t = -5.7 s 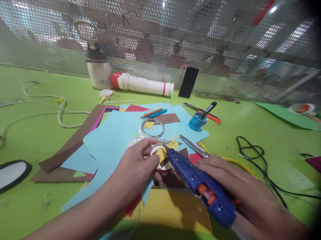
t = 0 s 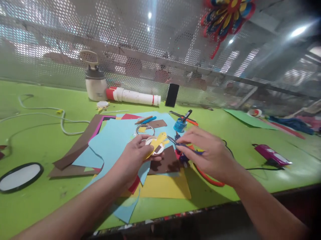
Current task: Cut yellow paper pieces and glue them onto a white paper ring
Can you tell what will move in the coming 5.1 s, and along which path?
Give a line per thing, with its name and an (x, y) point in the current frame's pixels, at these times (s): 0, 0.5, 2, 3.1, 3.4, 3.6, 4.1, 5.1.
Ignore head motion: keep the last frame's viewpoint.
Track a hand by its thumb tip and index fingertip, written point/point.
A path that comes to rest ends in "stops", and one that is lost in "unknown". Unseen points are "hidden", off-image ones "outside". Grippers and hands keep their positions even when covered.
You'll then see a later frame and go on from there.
white paper ring with yellow figure: (155, 145) (157, 149) (157, 152) (155, 150) (158, 151) (158, 152) (159, 156) (160, 161)
small yellow paper strip: hidden hidden hidden hidden (167, 134) (167, 136) (164, 140) (158, 146)
left hand: (160, 146)/(158, 139) (164, 152)/(159, 141) (163, 158)/(159, 145) (163, 156)/(159, 144) (161, 155)/(159, 143) (162, 150)/(159, 143) (164, 152)/(161, 147) (163, 160)/(166, 153)
right hand: (181, 146)/(178, 145) (162, 147)/(162, 148) (161, 151)/(161, 151) (161, 151)/(159, 155) (167, 139)/(170, 140) (168, 140)/(171, 141) (166, 143)/(166, 145) (161, 148)/(161, 150)

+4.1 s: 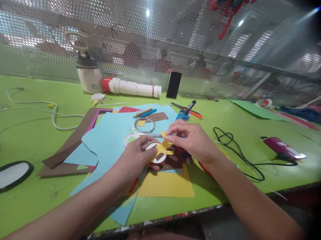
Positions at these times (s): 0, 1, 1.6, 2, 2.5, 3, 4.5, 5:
white paper ring with yellow figure: (158, 152) (159, 157) (161, 159) (160, 158) (160, 159) (158, 153) stops
small yellow paper strip: (164, 135) (157, 141) (160, 147) (160, 146) (161, 147) (159, 144) stops
left hand: (164, 148)/(160, 143) (162, 157)/(166, 149) (164, 159)/(168, 149) (164, 158)/(167, 149) (164, 159)/(167, 151) (161, 151)/(162, 144) stops
right hand: (166, 137)/(166, 140) (160, 143)/(161, 145) (160, 143)/(159, 144) (161, 142)/(162, 142) (161, 144)/(164, 145) (161, 140)/(163, 143) stops

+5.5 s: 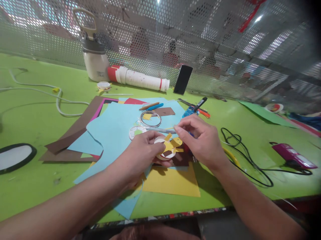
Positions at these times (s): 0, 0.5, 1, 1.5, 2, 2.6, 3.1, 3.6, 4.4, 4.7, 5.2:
right hand: (176, 129)/(177, 132) (173, 139)/(170, 140) (180, 134)/(179, 135) (176, 139)/(175, 138) (171, 139)/(173, 142) (171, 139)/(174, 144) (170, 139)/(173, 144) (181, 134)/(180, 136) (171, 140)/(173, 144) stops

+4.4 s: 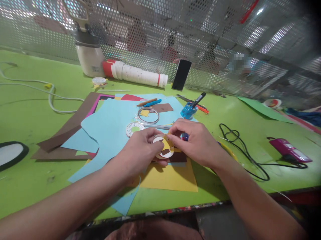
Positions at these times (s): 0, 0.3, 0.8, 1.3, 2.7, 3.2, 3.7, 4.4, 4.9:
left hand: (167, 144)/(168, 140) (167, 144)/(168, 140) (168, 144)/(168, 140) (169, 144)/(168, 139) (170, 144)/(169, 141) (167, 142)/(165, 131) (167, 143)/(165, 134) (168, 145)/(167, 140) (167, 146)/(168, 140)
right hand: (169, 136)/(170, 141) (168, 136)/(171, 141) (169, 136)/(171, 139) (176, 133)/(174, 134) (169, 139)/(170, 143) (173, 136)/(171, 137) (174, 135)/(168, 129) (169, 137)/(162, 130) (169, 138)/(161, 130)

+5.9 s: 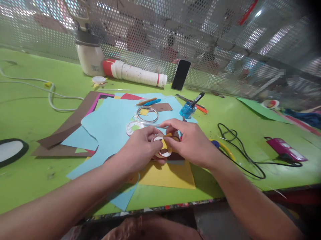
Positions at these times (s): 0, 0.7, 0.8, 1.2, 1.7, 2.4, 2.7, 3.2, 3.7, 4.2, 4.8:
white paper ring with yellow figure: (163, 146) (162, 140) (162, 138) (164, 141) (167, 145) (169, 145) (161, 136) (160, 136) (161, 137) (159, 135) (164, 150)
small yellow paper strip: hidden (164, 130) (165, 128) hidden hidden (175, 130) (165, 123) (161, 122) (165, 125) (167, 125) hidden
left hand: (166, 144)/(166, 138) (168, 138)/(166, 132) (168, 137)/(166, 131) (170, 137)/(168, 132) (175, 139)/(173, 135) (173, 140)/(171, 135) (166, 133)/(162, 128) (165, 132)/(160, 126) (167, 136)/(163, 128) (166, 136)/(165, 123) (170, 151)/(168, 130)
right hand: (167, 137)/(158, 128) (183, 121)/(179, 118) (184, 121)/(180, 119) (168, 132)/(166, 121) (169, 130)/(165, 122) (185, 112)/(176, 112) (197, 106)/(193, 105) (175, 127)/(171, 129) (174, 129)/(170, 127) (202, 122)/(197, 123) (169, 149)/(157, 135)

